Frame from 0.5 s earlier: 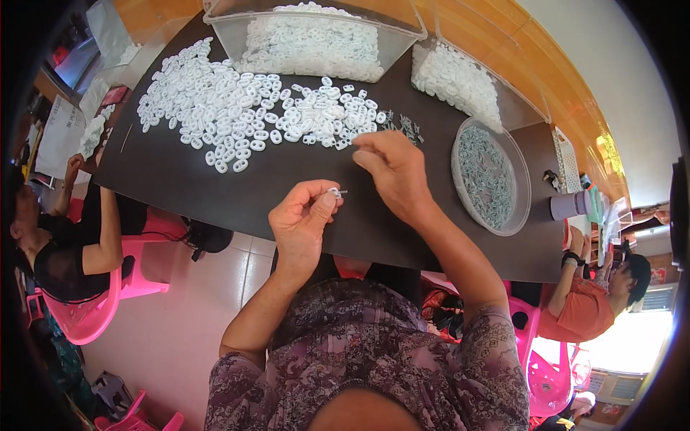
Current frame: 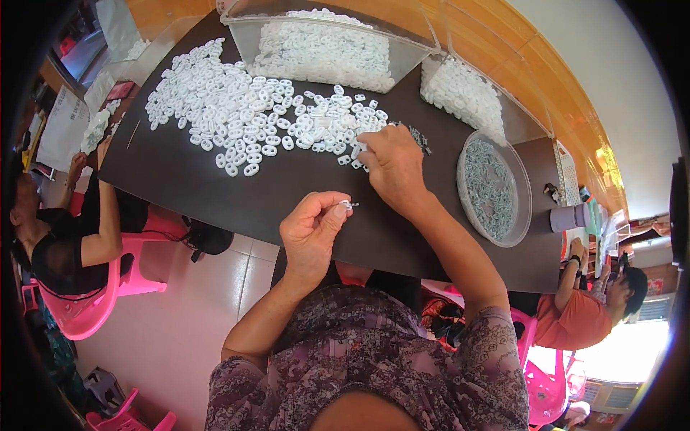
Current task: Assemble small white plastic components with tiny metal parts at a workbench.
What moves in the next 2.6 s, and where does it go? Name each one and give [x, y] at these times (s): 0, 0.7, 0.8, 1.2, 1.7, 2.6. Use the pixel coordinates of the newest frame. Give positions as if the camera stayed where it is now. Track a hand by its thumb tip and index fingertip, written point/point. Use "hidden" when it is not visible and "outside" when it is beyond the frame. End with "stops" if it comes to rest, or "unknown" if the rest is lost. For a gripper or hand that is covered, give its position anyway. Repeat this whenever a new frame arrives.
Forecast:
white plastic piece with metal pin: [346, 205] [346, 204] [347, 205] [347, 198] [358, 204] [359, 213]
white oval plastic piece: hidden [354, 155] [356, 158] [366, 196] [372, 206] [372, 204]
left hand: [343, 205]/[345, 198] [343, 206]/[344, 198] [342, 206]/[345, 198] [344, 199]/[347, 191] [352, 205]/[358, 199] [358, 218]/[356, 204]
right hand: [364, 152]/[361, 140] [362, 155]/[360, 150] [364, 159]/[364, 152] [373, 197]/[367, 189] [380, 205]/[372, 197] [382, 206]/[376, 196]

